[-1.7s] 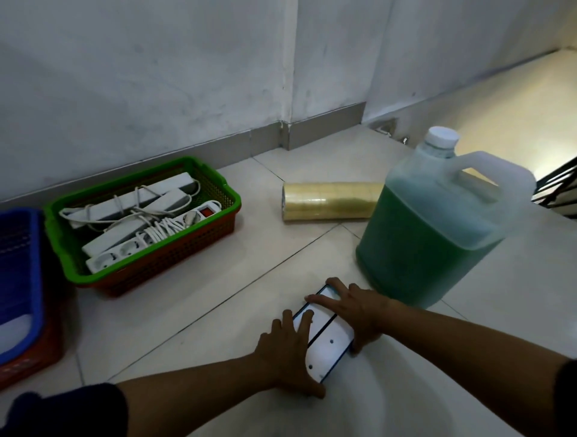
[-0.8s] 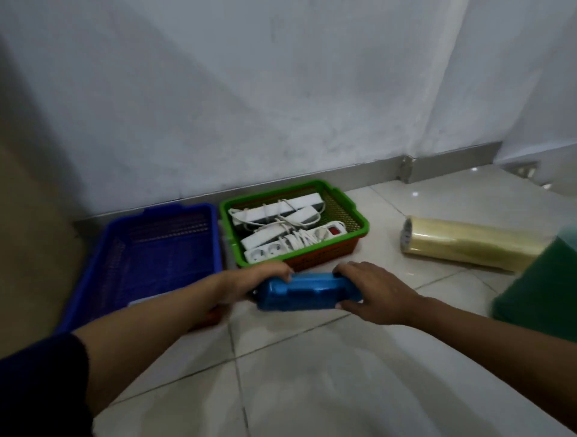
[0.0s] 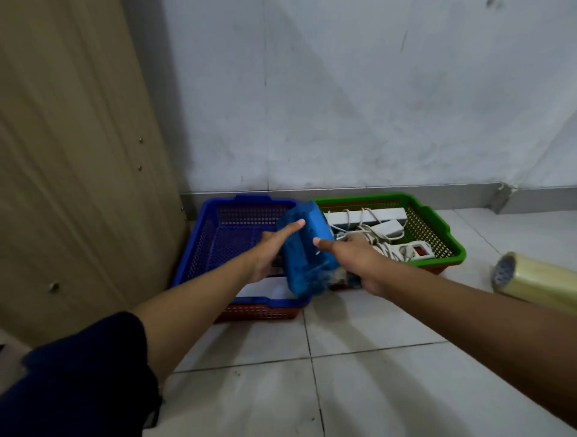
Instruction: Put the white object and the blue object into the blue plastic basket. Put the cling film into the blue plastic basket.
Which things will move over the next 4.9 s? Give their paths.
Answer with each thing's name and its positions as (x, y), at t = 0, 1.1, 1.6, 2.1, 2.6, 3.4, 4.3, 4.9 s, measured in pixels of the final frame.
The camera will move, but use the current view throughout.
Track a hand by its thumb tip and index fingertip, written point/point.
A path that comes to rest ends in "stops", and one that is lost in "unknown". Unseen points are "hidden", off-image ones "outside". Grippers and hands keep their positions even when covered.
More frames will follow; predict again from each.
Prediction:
blue and white plastic case: (307, 248) (212, 246) (200, 260) stops
yellowish cling film roll: (541, 282) (541, 282) (541, 282) (541, 282) outside (434, 270) (362, 266) (266, 242)
left hand: (308, 222)/(302, 235) (209, 243)/(201, 235) (275, 232)/(260, 220) (488, 278)/(473, 263) (459, 289)/(455, 279) (444, 303)/(425, 254) (396, 270)/(358, 243) (262, 216)/(272, 239)
right hand: (315, 240)/(326, 245) (208, 272)/(202, 263) (292, 262)/(290, 250) (506, 287)/(501, 265) (517, 278)/(515, 271) (456, 248)/(468, 231) (388, 218)/(379, 218) (279, 223)/(283, 229)

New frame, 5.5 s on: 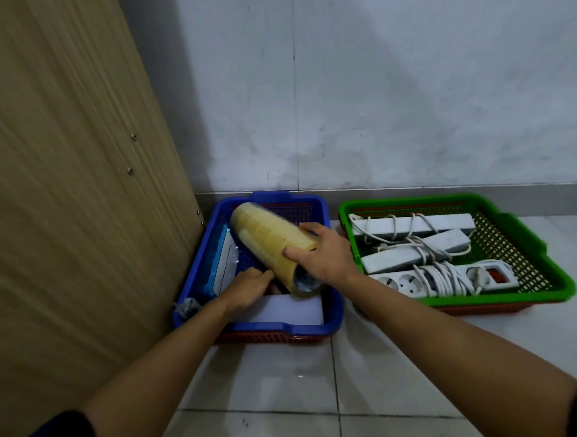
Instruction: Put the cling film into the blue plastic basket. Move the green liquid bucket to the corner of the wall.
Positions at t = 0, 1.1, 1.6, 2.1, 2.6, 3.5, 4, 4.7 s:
yellowish cling film roll: (275, 246) (311, 231) (302, 248) (284, 250) (291, 248) stops
white plastic bottle: (279, 310) (270, 276) (252, 257) (248, 250) (246, 260) stops
left hand: (276, 272)/(280, 295) (267, 292)/(247, 263) (259, 264)/(233, 250) (266, 253)/(258, 257) (304, 281)/(294, 259) (454, 307)/(453, 272) outside outside
right hand: (284, 247)/(300, 221) (327, 203)/(343, 225) (312, 222)/(338, 233) (265, 286)/(301, 263) (297, 298)/(317, 290) (559, 301)/outside unknown

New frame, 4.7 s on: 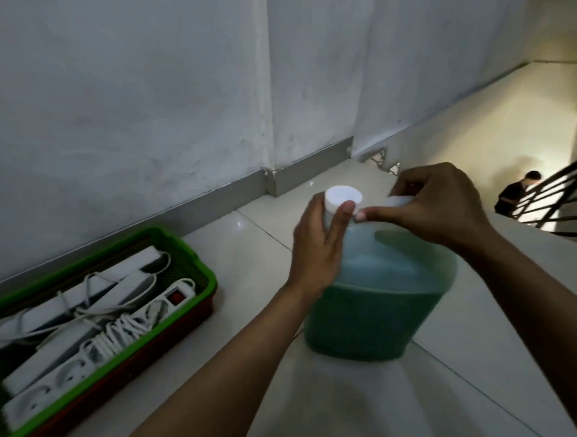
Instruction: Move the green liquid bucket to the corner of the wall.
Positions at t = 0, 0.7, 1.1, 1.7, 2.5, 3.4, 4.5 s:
jug of green liquid: (379, 279) (246, 228) (246, 224) (210, 199) (193, 191) stops
left hand: (350, 202)/(346, 192) (187, 151)/(193, 157) (189, 152)/(196, 157) (195, 159)/(159, 147) (171, 237)/(146, 207) outside outside
right hand: (355, 213)/(386, 205) (200, 157)/(231, 149) (219, 259)/(279, 206) (194, 246)/(247, 197) (182, 249)/(211, 241) (135, 396)/(112, 366) (46, 401)/(35, 368)

